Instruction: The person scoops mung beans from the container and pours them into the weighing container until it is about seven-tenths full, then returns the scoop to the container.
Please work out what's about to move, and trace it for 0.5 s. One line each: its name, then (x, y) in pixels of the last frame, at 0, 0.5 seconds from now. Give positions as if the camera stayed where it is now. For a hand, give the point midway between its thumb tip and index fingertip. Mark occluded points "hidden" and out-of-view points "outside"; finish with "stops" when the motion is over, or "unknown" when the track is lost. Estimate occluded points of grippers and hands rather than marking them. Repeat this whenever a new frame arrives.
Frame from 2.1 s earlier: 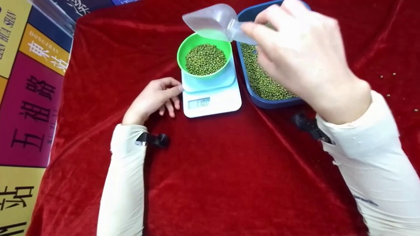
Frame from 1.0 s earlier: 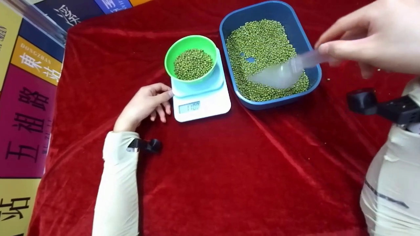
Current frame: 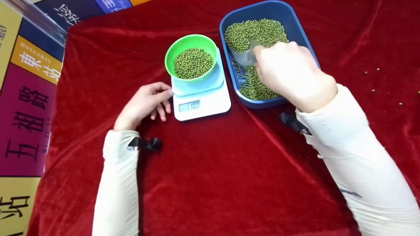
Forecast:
right hand: (265, 56) (263, 68)

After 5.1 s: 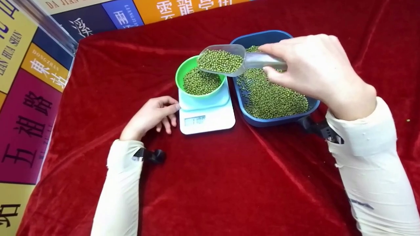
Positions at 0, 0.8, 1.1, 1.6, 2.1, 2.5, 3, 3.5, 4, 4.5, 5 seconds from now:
translucent plastic scoop: (236, 60) (238, 59) (237, 60) (234, 59) (230, 58) (227, 59) (220, 60) (218, 60) (219, 61) (222, 61) (223, 57)
right hand: (269, 57) (268, 58) (268, 58) (262, 58) (259, 59) (255, 61) (250, 60) (250, 59) (246, 60) (249, 57) (252, 52)

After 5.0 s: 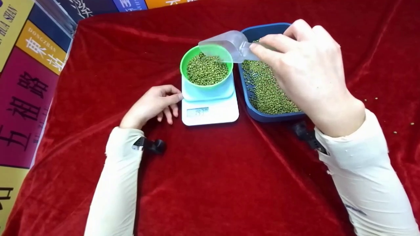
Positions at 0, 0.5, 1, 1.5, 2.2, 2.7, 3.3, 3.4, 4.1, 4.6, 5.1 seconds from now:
translucent plastic scoop: (234, 48) (225, 58) (258, 59) (283, 60) (288, 71) (268, 64) (267, 64) (267, 63) (274, 57) (278, 42) (268, 48)
right hand: (265, 44) (258, 54) unknown

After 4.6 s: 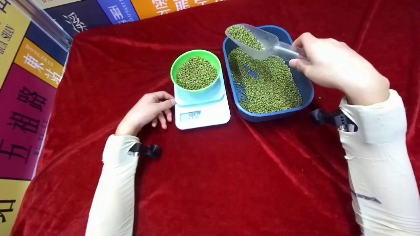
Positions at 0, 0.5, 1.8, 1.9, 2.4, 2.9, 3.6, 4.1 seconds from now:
translucent plastic scoop: (262, 45) (252, 51) (231, 56) (231, 56) (230, 55) (229, 52) (219, 55) (210, 63)
right hand: (295, 54) (288, 53) (265, 57) (265, 57) (263, 55) (261, 49) (252, 47) (243, 54)

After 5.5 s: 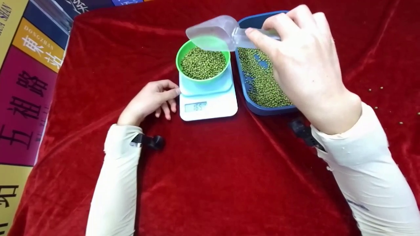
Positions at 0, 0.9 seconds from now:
translucent plastic scoop: (224, 35) (245, 34)
right hand: (261, 30) (284, 37)

